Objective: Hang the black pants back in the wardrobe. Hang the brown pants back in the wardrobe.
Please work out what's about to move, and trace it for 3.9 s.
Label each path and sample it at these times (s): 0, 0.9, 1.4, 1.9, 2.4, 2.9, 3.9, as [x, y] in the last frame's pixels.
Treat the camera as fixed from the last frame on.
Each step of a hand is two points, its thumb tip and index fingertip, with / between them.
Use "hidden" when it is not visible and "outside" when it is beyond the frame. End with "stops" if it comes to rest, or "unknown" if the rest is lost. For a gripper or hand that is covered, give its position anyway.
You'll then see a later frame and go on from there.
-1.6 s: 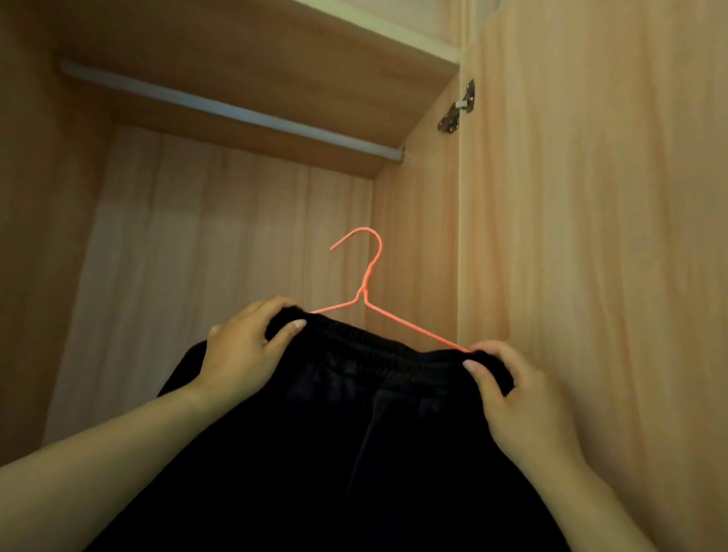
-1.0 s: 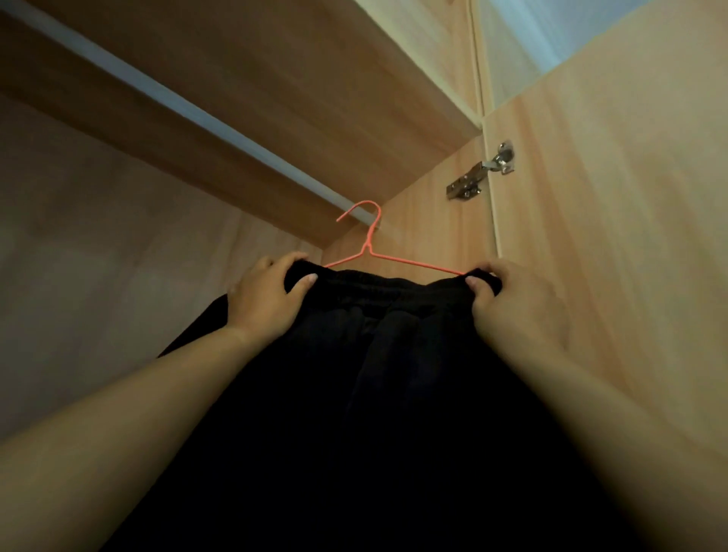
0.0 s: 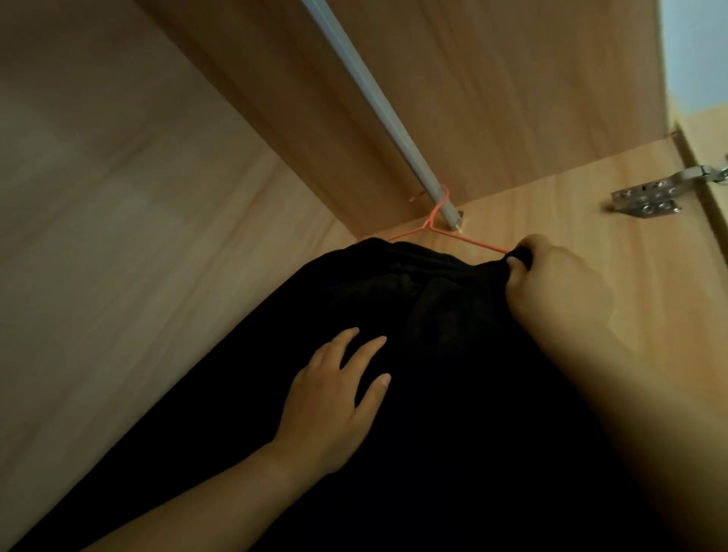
black pants on orange hanger: [415, 398] outside stops

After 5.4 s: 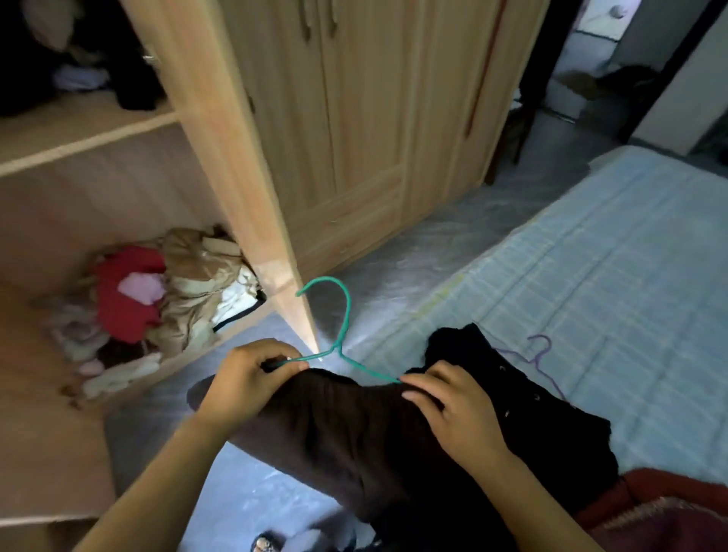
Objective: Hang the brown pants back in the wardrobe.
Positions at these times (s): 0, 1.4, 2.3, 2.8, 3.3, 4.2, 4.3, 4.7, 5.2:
brown pants on teal hanger: [364, 450] outside outside outside outside outside stops
left hand: [309, 368]/[305, 367] outside outside outside outside outside outside outside [7, 37]/[8, 5]
right hand: [406, 388]/[401, 377] outside unknown

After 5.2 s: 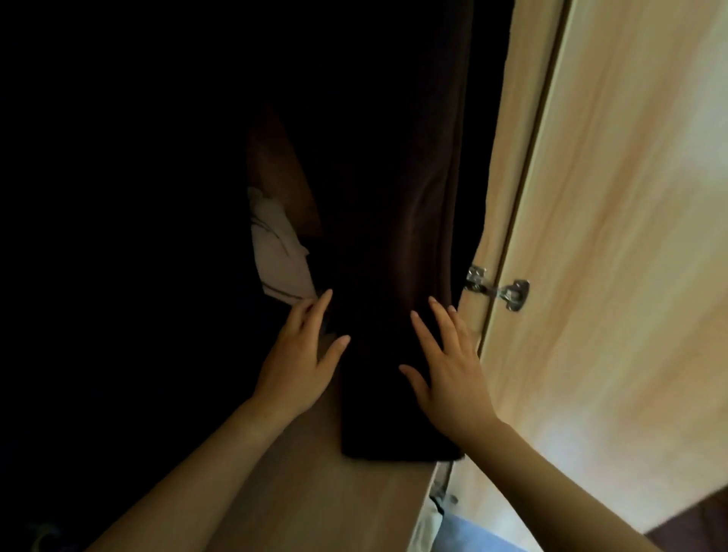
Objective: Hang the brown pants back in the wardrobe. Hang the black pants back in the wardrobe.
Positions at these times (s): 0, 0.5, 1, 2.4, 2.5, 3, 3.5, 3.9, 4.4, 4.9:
left hand: [348, 333]/[328, 284] outside/[555, 489] unknown
right hand: [401, 363]/[414, 314] outside/[616, 526] unknown

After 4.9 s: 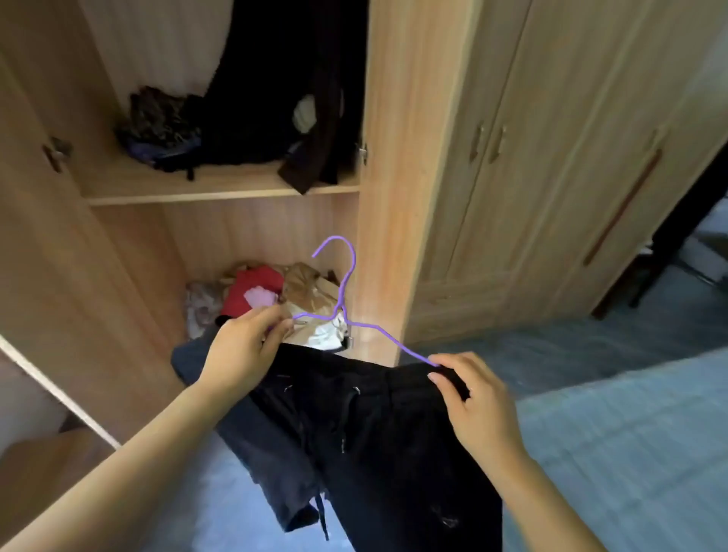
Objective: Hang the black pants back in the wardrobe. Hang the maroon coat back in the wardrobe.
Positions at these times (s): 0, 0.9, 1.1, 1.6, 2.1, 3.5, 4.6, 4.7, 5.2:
black drawstring pants on purple hanger: [370, 455] [211, 131] [220, 40] outside outside outside stops
left hand: [289, 321]/[288, 326] [129, 32]/[128, 12] outside outside outside [285, 39]/[286, 16] [284, 356]/[317, 363] [275, 406]/[311, 418] outside
right hand: [433, 375]/[428, 365] [268, 37]/[259, 27] outside outside outside [299, 61]/[310, 40] [270, 396]/[295, 435] [248, 461]/[271, 513] outside

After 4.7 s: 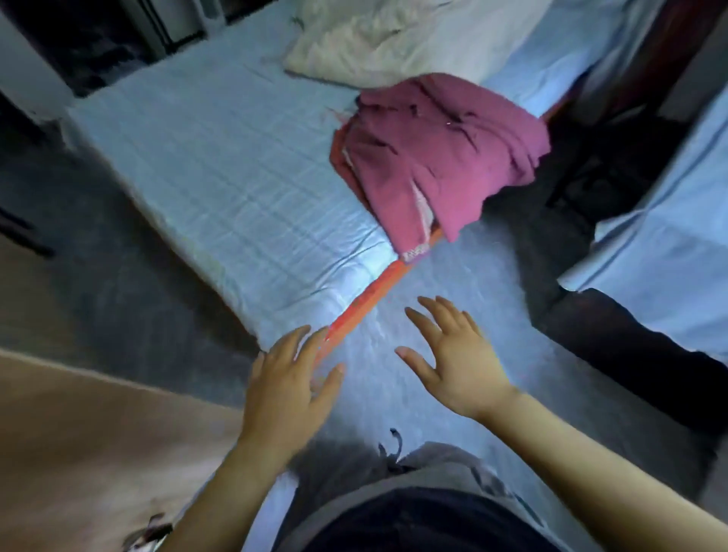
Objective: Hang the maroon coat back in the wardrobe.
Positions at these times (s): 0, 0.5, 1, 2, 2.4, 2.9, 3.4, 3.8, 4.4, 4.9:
maroon coat on teal hanger: [444, 148] [444, 148] [444, 148] [444, 148] [413, 155] [412, 111] [422, 87] [423, 155] [341, 409] hidden
left hand: [341, 364]/[328, 334] [471, 188]/[464, 179] [417, 87]/[404, 92] [368, 95]/[356, 116] [364, 108]/[361, 132] [367, 75]/[364, 82] [375, 56]/[371, 76] [373, 161]/[378, 170] outside unknown
right hand: [399, 344]/[410, 321] [501, 195]/[511, 194] [451, 69]/[454, 89] [389, 89]/[385, 90] [392, 94]/[386, 97] [402, 54]/[395, 54] [402, 36]/[392, 42] [380, 97]/[366, 112] [181, 336]/[151, 350] unknown

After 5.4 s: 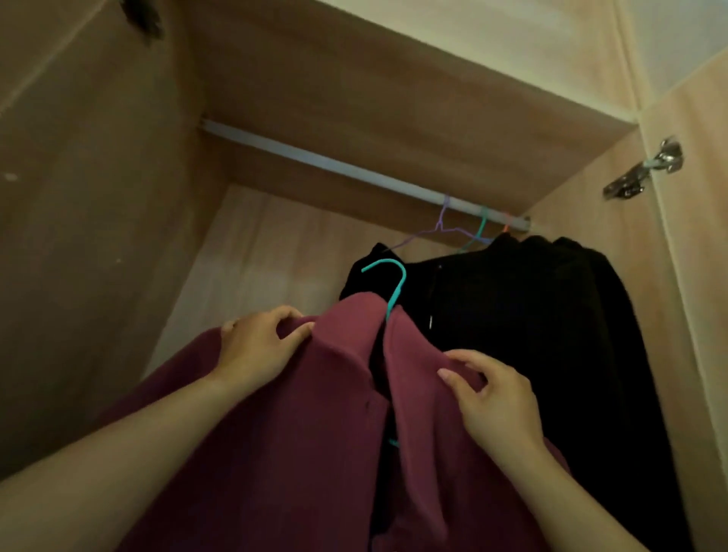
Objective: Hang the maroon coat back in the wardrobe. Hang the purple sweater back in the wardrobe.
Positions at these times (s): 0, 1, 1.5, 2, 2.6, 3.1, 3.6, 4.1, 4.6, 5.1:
maroon coat on teal hanger: [341, 455] [369, 307] [345, 346] [320, 406] [320, 406] hidden hidden hidden hidden hidden
left hand: [311, 319]/[305, 320] [326, 305]/[326, 284] [305, 366]/[308, 335] [273, 481]/[278, 442] outside unknown
right hand: [437, 369]/[438, 354] [408, 209]/[403, 203] [380, 256]/[392, 243] [345, 482]/[369, 433] outside unknown

